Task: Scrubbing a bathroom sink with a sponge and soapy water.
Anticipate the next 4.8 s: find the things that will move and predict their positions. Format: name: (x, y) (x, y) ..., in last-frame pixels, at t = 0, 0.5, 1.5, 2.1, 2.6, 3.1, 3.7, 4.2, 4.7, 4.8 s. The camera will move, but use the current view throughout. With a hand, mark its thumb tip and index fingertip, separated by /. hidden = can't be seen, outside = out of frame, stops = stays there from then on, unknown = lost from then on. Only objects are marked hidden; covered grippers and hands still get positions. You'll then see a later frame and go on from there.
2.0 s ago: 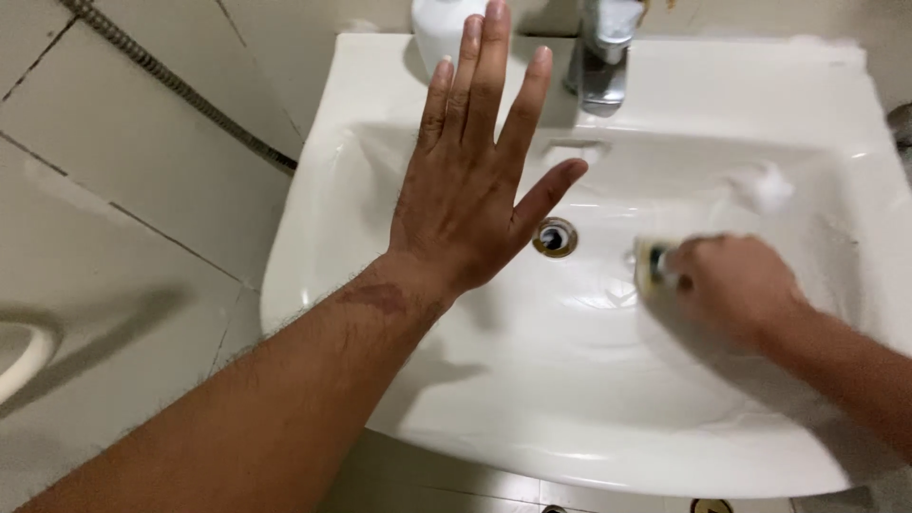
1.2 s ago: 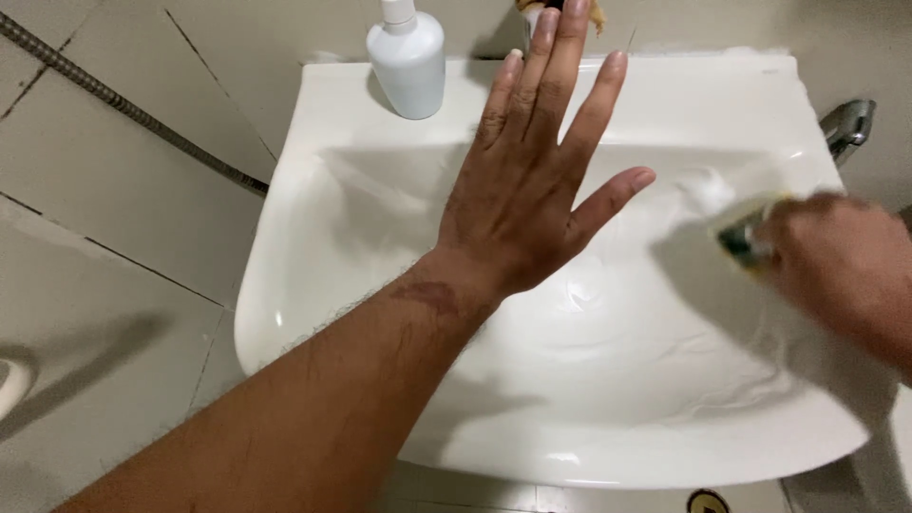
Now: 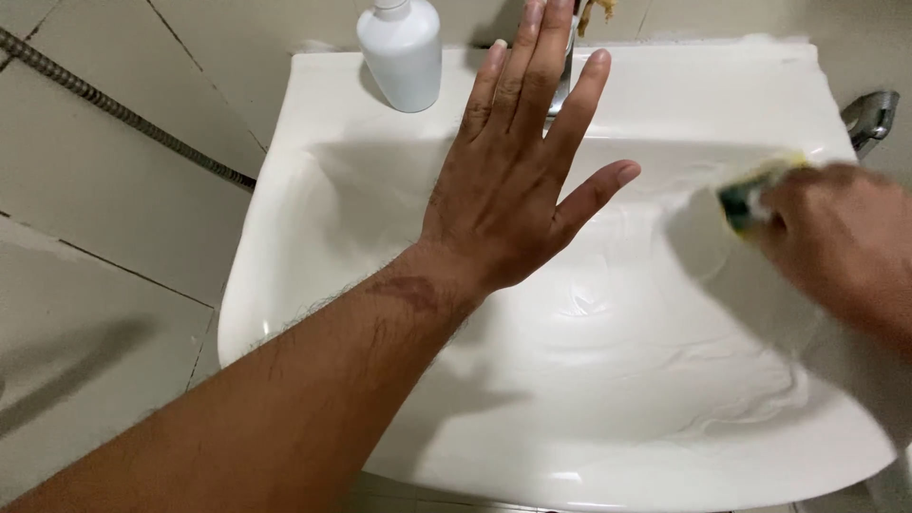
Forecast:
yellow and green scrubbing sponge: (747, 201) (678, 211) (635, 303) (615, 285) (631, 229) (611, 285) (586, 355) (486, 263) (611, 285) (615, 249)
left hand: (629, 169)/(606, 52) (629, 174)/(602, 60) (594, 198)/(562, 101) (600, 199)/(565, 100) (581, 182)/(535, 93) (522, 193)/(478, 106) (458, 210)/(416, 132) (443, 214)/(403, 135) (459, 214)/(418, 142) (460, 215)/(419, 145)
right hand: (757, 225)/(775, 215) (697, 236)/(700, 216) (640, 329)/(675, 328) (636, 307)/(643, 303) (646, 244)/(638, 222) (393, 290)/(410, 282) (599, 367)/(606, 354) (510, 270)/(509, 270) (635, 307)/(641, 306) (641, 272)/(638, 266)

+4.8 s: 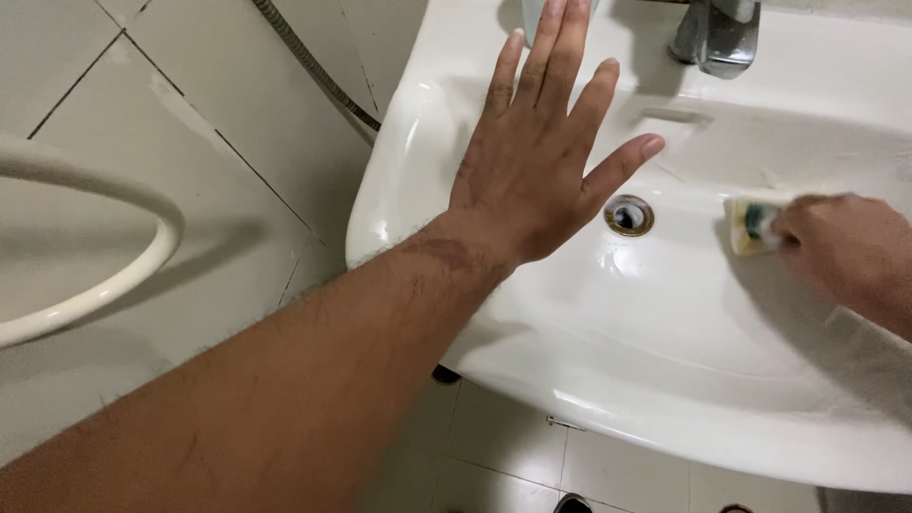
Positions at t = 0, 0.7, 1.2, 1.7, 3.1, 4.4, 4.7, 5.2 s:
yellow and green scrubbing sponge: (752, 225) (736, 257) (747, 239) (746, 226) (650, 248) (896, 315) (854, 194) (678, 321)
left hand: (651, 145)/(607, 61) (687, 145)/(639, 55) (688, 148)/(641, 61) (696, 149)/(651, 58) (708, 145)/(668, 41) (747, 167)/(711, 75) (777, 162)/(742, 67) (766, 150)/(731, 48)
right hand: (783, 254)/(777, 248) (772, 278)/(774, 271) (779, 262)/(777, 251) (746, 247)/(771, 259) (668, 263)/(678, 266) (901, 242)/(893, 234) (879, 202)/(874, 183) (677, 328)/(683, 318)

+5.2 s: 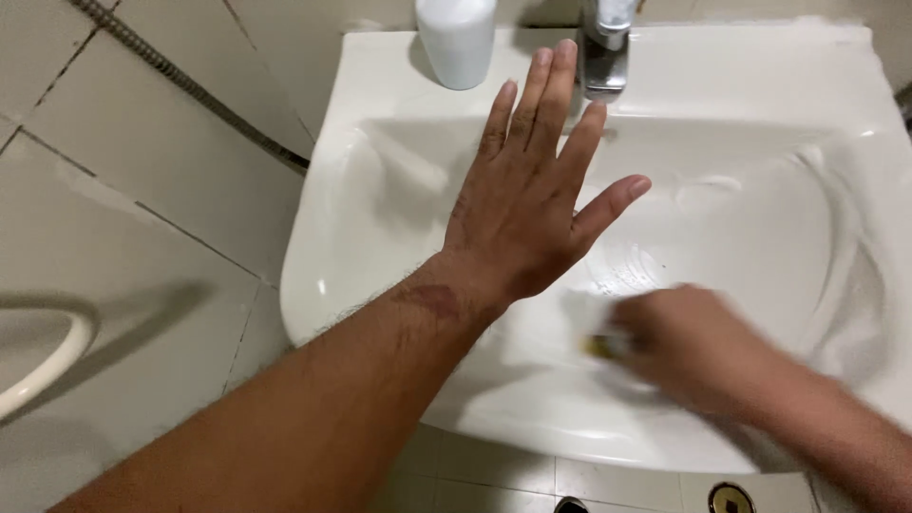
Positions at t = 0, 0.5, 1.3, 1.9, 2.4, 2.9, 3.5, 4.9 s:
yellow and green scrubbing sponge: (607, 342) hidden hidden hidden hidden (724, 187) (684, 149) (413, 309)
left hand: (639, 188)/(598, 100) (612, 171)/(566, 90) (541, 182)/(496, 108) (435, 146)/(387, 93) (431, 134)/(381, 69) (461, 135)/(411, 65) (473, 111)/(423, 23) (336, 132)/(282, 71)
right hand: (606, 350)/(613, 339) (535, 240)/(549, 226) (412, 256)/(420, 208) (323, 268)/(332, 246) (451, 194)/(460, 193) (675, 202)/(693, 192) (691, 168)/(708, 173) (442, 318)/(413, 301)

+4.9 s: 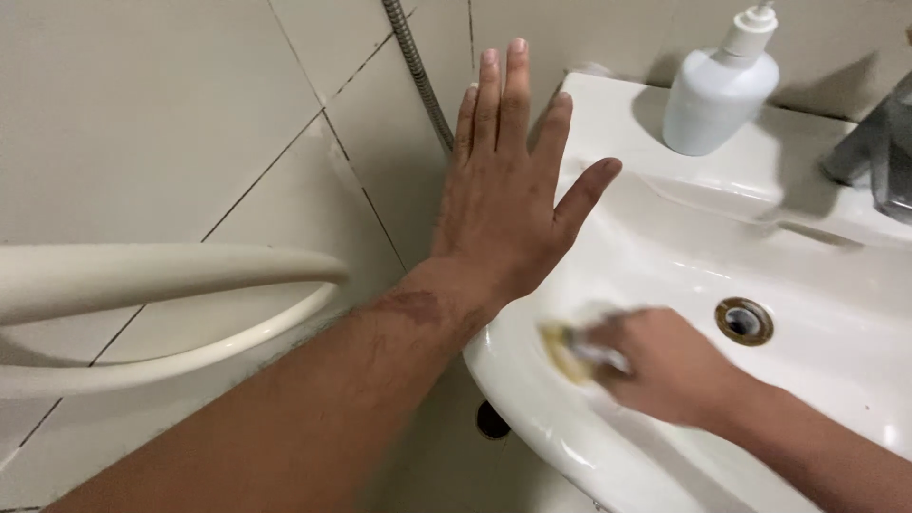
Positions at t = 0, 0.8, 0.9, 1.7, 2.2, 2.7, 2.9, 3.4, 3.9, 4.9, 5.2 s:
yellow and green scrubbing sponge: (573, 349) (692, 313) (677, 282) (673, 296) (683, 354) (695, 427) (765, 369) (724, 432) (619, 313) (536, 308) (694, 408)
left hand: (611, 165)/(559, 93) (713, 185)/(654, 100) (715, 186)/(668, 101) (696, 207)/(645, 126) (659, 207)/(610, 126) (675, 213)/(628, 135) (684, 218)/(640, 143) (669, 228)/(690, 160) (609, 203)/(621, 132) (495, 203)/(535, 93) (505, 197)/(563, 95)
right hand: (605, 370)/(574, 340) (725, 333)/(731, 337) (705, 306)/(713, 308) (700, 320)/(699, 326) (582, 270)/(592, 275) (733, 457)/(729, 451) (782, 387)/(786, 391) (737, 445)/(769, 465) (644, 343)/(641, 327) (565, 331)/(556, 316) (736, 420)/(704, 409)

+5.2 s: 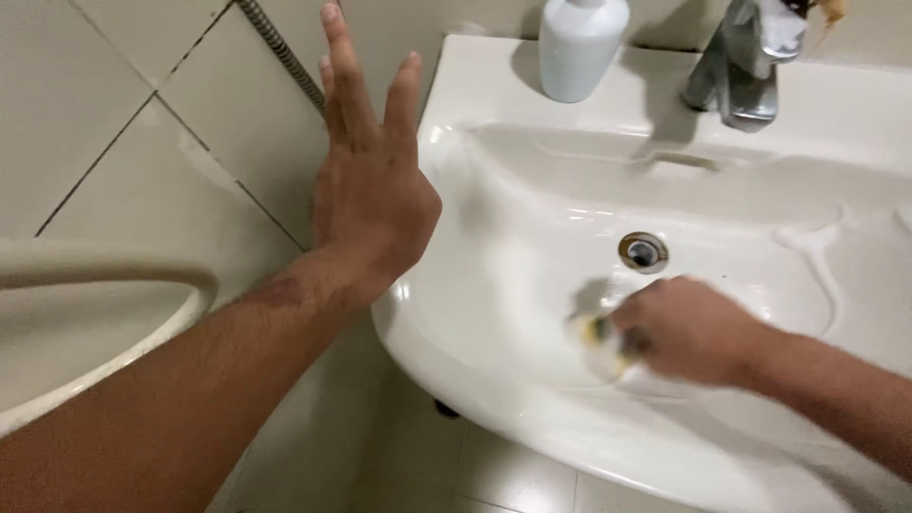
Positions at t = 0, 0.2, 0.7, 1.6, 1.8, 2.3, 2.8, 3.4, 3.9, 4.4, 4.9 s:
yellow and green scrubbing sponge: (601, 341) (637, 261) (760, 302) (627, 245) (650, 337) (664, 297) (663, 280) (641, 269) (735, 217) (777, 173) (831, 150)
left hand: (380, 166)/(408, 51) (420, 161)/(467, 49) (531, 145)/(599, 34) (545, 160)/(597, 40) (544, 157)/(585, 44) (540, 169)/(567, 55) (541, 170)/(587, 50) (582, 166)/(622, 47) (572, 161)/(619, 45) (576, 118)/outside (664, 94)/outside
right hand: (635, 344)/(610, 340) (661, 275)/(658, 270) (798, 333)/(793, 328) (653, 262)/(649, 268) (661, 357)/(667, 352) (698, 324)/(689, 315) (674, 305)/(687, 313) (666, 282)/(672, 286) (734, 238)/(753, 220) (797, 180)/(815, 180) (834, 162)/(862, 154)

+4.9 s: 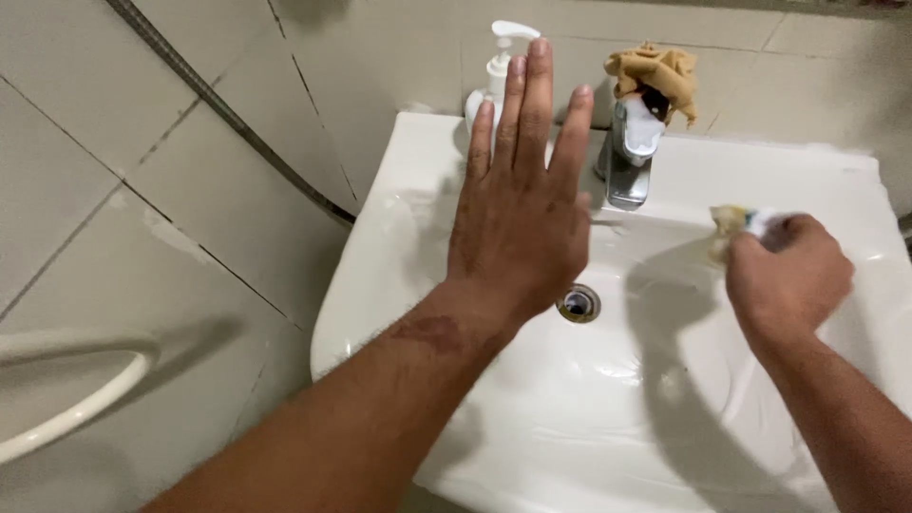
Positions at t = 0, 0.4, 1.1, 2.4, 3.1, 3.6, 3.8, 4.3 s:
yellow and green scrubbing sponge: (738, 229) (697, 214) (783, 234) (667, 245) (581, 294) (518, 330) (511, 286) (541, 301)
left hand: (566, 195)/(580, 88) (669, 191)/(646, 94) (606, 205)/(563, 126) (469, 188)/(428, 121) (446, 188)/(406, 120) (473, 191)/(431, 126) (486, 199)/(445, 131) (515, 208)/(478, 138)
right hand: (741, 241)/(764, 234) (696, 229)/(721, 221) (755, 242)/(780, 253) (683, 236)/(676, 228) (454, 200)/(452, 223) (532, 356)/(542, 344) (529, 302)/(527, 305) (569, 327)/(569, 330)

